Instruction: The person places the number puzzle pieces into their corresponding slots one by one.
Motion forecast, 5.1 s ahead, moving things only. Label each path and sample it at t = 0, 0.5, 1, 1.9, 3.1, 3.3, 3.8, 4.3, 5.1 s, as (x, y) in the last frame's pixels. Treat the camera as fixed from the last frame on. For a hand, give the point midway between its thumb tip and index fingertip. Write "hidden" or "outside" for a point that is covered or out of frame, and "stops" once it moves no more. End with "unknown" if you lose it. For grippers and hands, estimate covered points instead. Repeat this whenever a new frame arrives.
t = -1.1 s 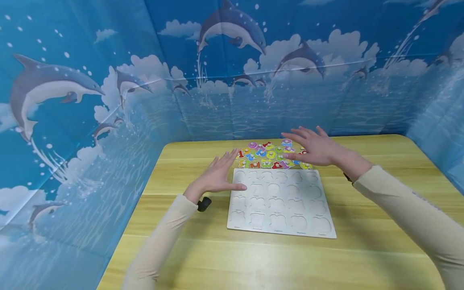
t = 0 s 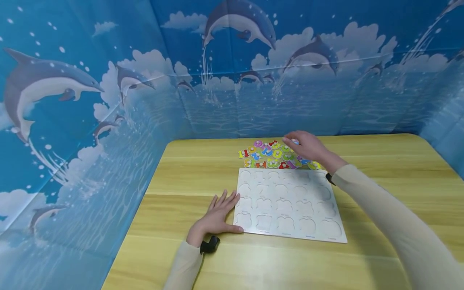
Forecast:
pink number 0 puzzle piece: (258, 144) (258, 144) (258, 144) (257, 145) (244, 173) stops
right hand: (290, 139) (289, 136) (267, 142) (264, 143) (251, 172) (250, 174) (250, 175) (250, 176) (269, 156)

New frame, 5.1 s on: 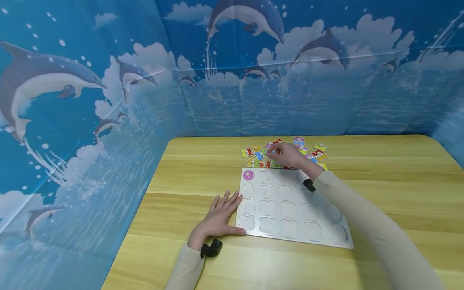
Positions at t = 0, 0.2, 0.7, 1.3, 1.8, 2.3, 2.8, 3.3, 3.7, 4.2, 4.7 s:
orange number 1 puzzle piece: (265, 164) (265, 164) (265, 164) (263, 163) (262, 173) (261, 176) stops
right hand: (274, 155) (278, 153) (272, 165) (272, 164) (270, 173) (269, 176) (269, 177) (269, 177) (269, 178) (271, 178) (282, 170)

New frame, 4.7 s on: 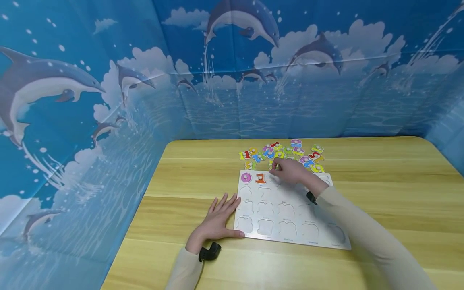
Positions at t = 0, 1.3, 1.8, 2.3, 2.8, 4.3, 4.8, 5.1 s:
right hand: (279, 172) (322, 147) (323, 147) (318, 154) (306, 155) (277, 157) (276, 154) (281, 160)

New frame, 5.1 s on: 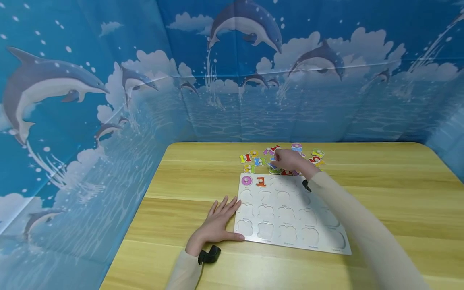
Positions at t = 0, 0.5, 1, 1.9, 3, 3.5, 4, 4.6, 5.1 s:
blue number 2 puzzle piece: (273, 161) (276, 178) (275, 181) stops
green number 3 puzzle piece: (291, 162) (291, 162) (291, 162) (291, 162) (291, 162) (291, 163) (291, 163) (293, 182) (291, 183)
right hand: (281, 164) (285, 178) (283, 182) (283, 183) (301, 164) (300, 165) (300, 163) (301, 180) (299, 183)

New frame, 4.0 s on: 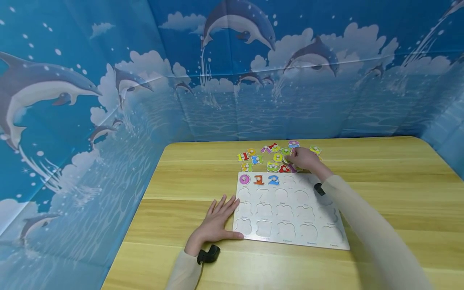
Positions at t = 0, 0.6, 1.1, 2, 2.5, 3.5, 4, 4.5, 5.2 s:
green number 3 puzzle piece: (288, 160) (290, 180) stops
red number 4 puzzle piece: (284, 169) (284, 169) (284, 169) (284, 169) (283, 169) (285, 163) (300, 173) (305, 179) (303, 180)
right hand: (297, 160) (298, 177) (296, 180) (291, 172) (290, 169) (294, 166) (307, 173) (312, 180) (311, 182)

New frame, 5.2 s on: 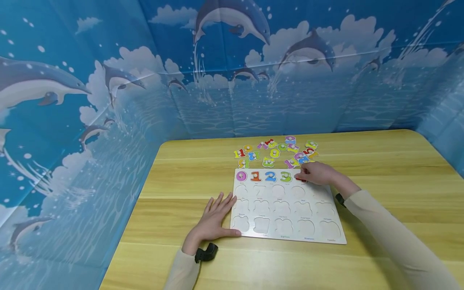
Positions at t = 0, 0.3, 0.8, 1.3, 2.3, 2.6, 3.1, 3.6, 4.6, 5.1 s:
yellow number 5 puzzle piece: hidden hidden hidden hidden hidden hidden (310, 165) (310, 165) (310, 163) (319, 176)
right hand: (308, 178) (308, 178) (308, 178) (308, 179) (307, 174) (307, 172) (312, 169) (320, 165) (322, 165) (326, 175)

